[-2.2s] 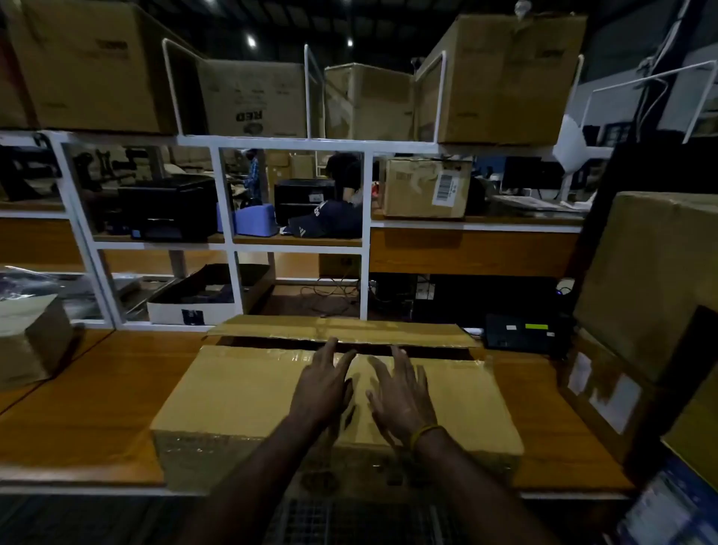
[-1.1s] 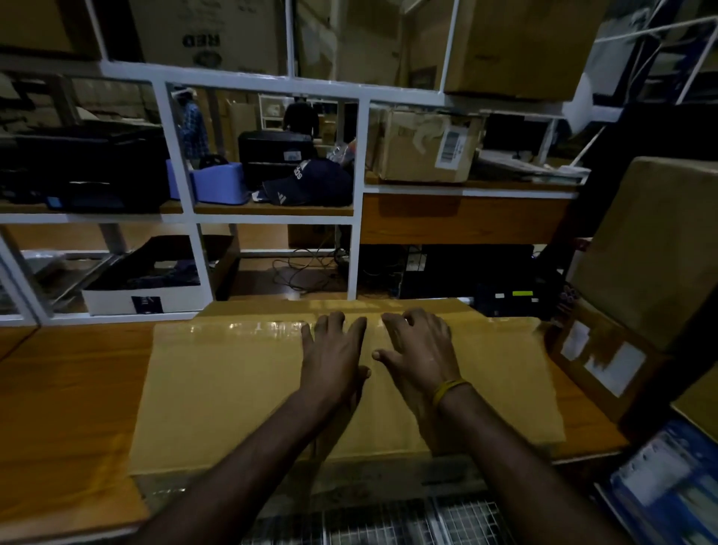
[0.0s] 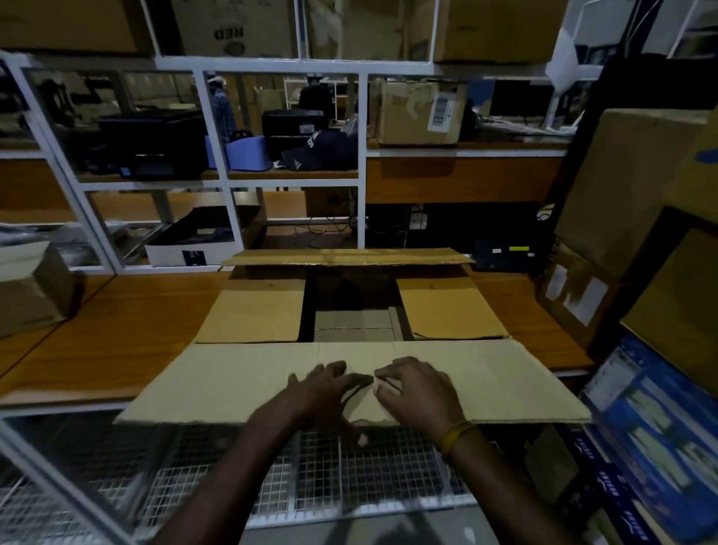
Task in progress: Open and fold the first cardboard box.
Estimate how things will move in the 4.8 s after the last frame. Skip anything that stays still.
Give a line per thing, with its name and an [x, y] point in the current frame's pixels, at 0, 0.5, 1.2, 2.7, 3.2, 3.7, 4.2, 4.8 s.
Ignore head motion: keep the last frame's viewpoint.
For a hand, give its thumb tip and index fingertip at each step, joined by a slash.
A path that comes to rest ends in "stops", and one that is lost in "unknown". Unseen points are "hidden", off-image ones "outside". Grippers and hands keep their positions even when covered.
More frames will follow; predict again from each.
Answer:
large tan cardboard box: [353, 331] [350, 332] [337, 321] [349, 284] [353, 293] [348, 293] [337, 270] [366, 258]
left hand: [362, 439]/[367, 372] [349, 390]/[347, 338] [345, 370]/[344, 353] [341, 259]/[339, 225] [338, 270]/[338, 248] [369, 283]/[365, 253] [413, 261]/[408, 236] [482, 281]/[489, 243]
right hand: [377, 382]/[376, 364] [369, 378]/[372, 336] [355, 363]/[362, 358] [374, 266]/[369, 236] [380, 282]/[375, 250] [388, 296]/[389, 264] [422, 274]/[422, 240] [471, 296]/[484, 256]

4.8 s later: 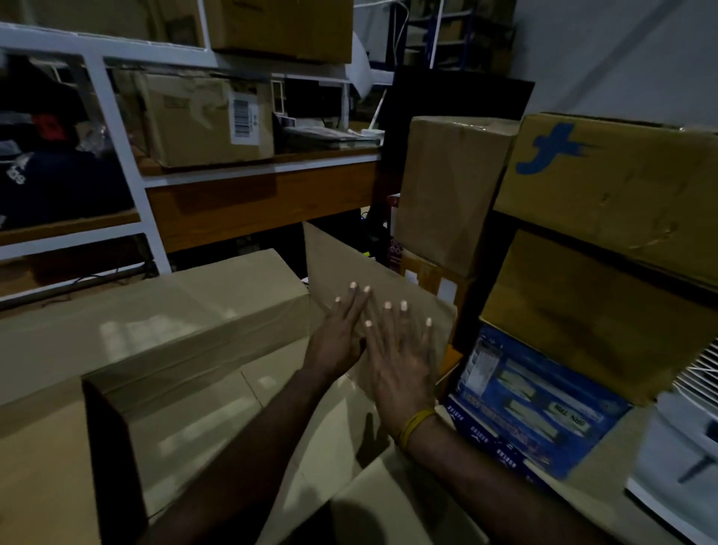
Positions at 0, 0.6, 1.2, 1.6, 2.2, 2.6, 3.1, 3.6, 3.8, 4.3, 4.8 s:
large tan cardboard box: [219, 410] [277, 406] [274, 413] [288, 456] [288, 456] [282, 505] [227, 472] [165, 483] [147, 502] outside outside
left hand: [370, 333]/[364, 287] [379, 358]/[387, 335] [377, 359]/[384, 342] [348, 387]/[336, 352] [205, 539]/[167, 507] outside outside outside outside outside outside
right hand: [370, 363]/[372, 310] [414, 389]/[415, 354] [403, 386]/[405, 363] [366, 392]/[365, 345] [246, 500]/[209, 456] outside/[107, 543] outside outside outside outside outside

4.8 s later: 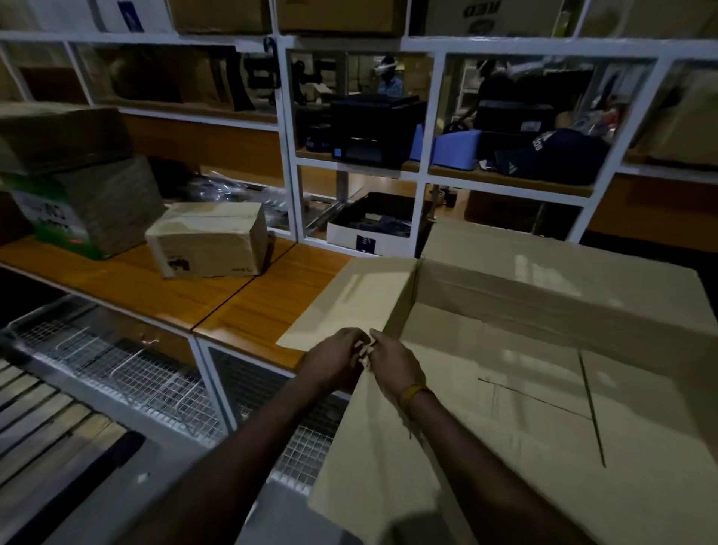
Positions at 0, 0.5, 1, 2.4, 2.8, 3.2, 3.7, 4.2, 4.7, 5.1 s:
large tan cardboard box: [533, 382] [543, 433] [533, 474] [352, 524] [258, 505] [183, 458] [174, 449] [163, 428] [178, 382] [209, 340]
left hand: [359, 352]/[364, 342] [351, 387]/[361, 369] [348, 413]/[383, 390] [236, 522]/[267, 480] outside/[184, 543] outside outside outside/[149, 522] [149, 493]/[156, 449] [178, 425]/[187, 385]
right hand: [374, 348]/[371, 330] [360, 404]/[371, 381] [341, 426]/[382, 410] outside outside outside outside outside/[212, 540] [206, 523]/[209, 481] [224, 450]/[229, 415]

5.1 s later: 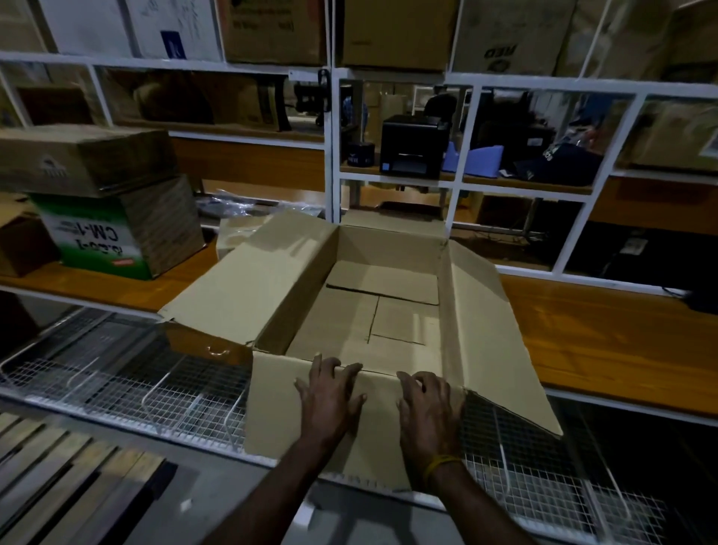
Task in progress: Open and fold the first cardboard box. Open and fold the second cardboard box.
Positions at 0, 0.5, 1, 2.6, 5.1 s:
large tan cardboard box: [370, 320] [370, 300] [367, 299] [509, 282] [509, 282]
left hand: [365, 390]/[358, 360] [364, 354]/[361, 329] [371, 353]/[379, 327] outside unknown
right hand: [402, 406]/[400, 378] [396, 367]/[398, 343] [397, 363]/[404, 340] outside unknown

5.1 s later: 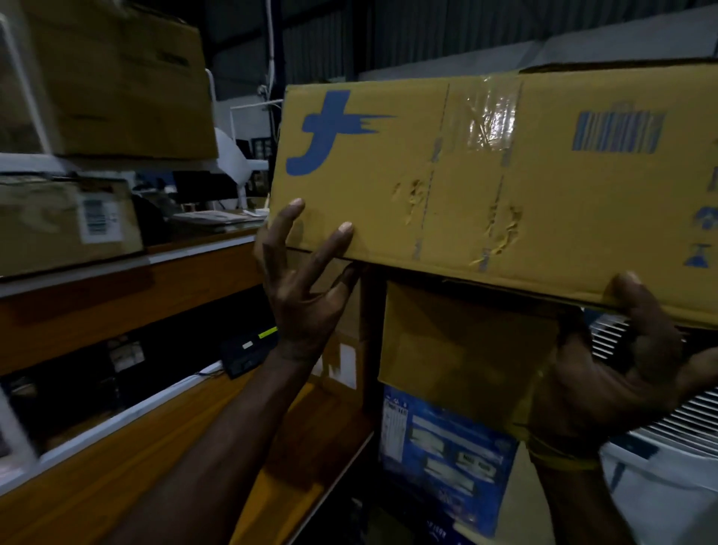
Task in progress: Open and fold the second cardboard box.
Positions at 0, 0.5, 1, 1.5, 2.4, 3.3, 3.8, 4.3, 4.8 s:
yellow cardboard box with blue logo: hidden hidden outside [37, 502] [131, 427] [144, 529] outside outside [131, 534]

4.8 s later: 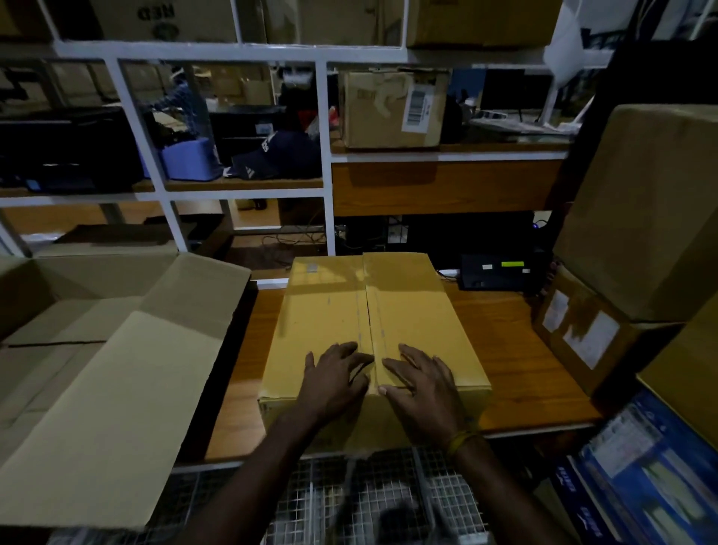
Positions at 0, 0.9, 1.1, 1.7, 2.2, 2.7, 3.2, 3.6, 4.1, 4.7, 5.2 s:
yellow cardboard box with blue logo: [372, 343] [394, 327] [399, 327] [403, 336] [401, 343] [412, 336] [415, 337] [394, 335] [387, 337] [382, 337] [389, 330]
left hand: [366, 372]/[369, 353] [477, 323]/[472, 276] [503, 340]/[507, 293] [484, 354]/[501, 341] [479, 354]/[488, 337] [414, 422]/[408, 377] [340, 407]/[318, 368] [296, 411]/[275, 394] [293, 403]/[279, 381] [335, 375]/[324, 339] [346, 360]/[345, 295]
right hand: [382, 385]/[385, 357] [494, 314]/[501, 288] [502, 337]/[524, 298] [508, 367]/[520, 356] [498, 366]/[500, 354] [411, 365]/[402, 337] [323, 365]/[296, 328] [294, 374]/[262, 357] [283, 380]/[266, 373] [361, 355]/[365, 321] [374, 318]/[375, 280]

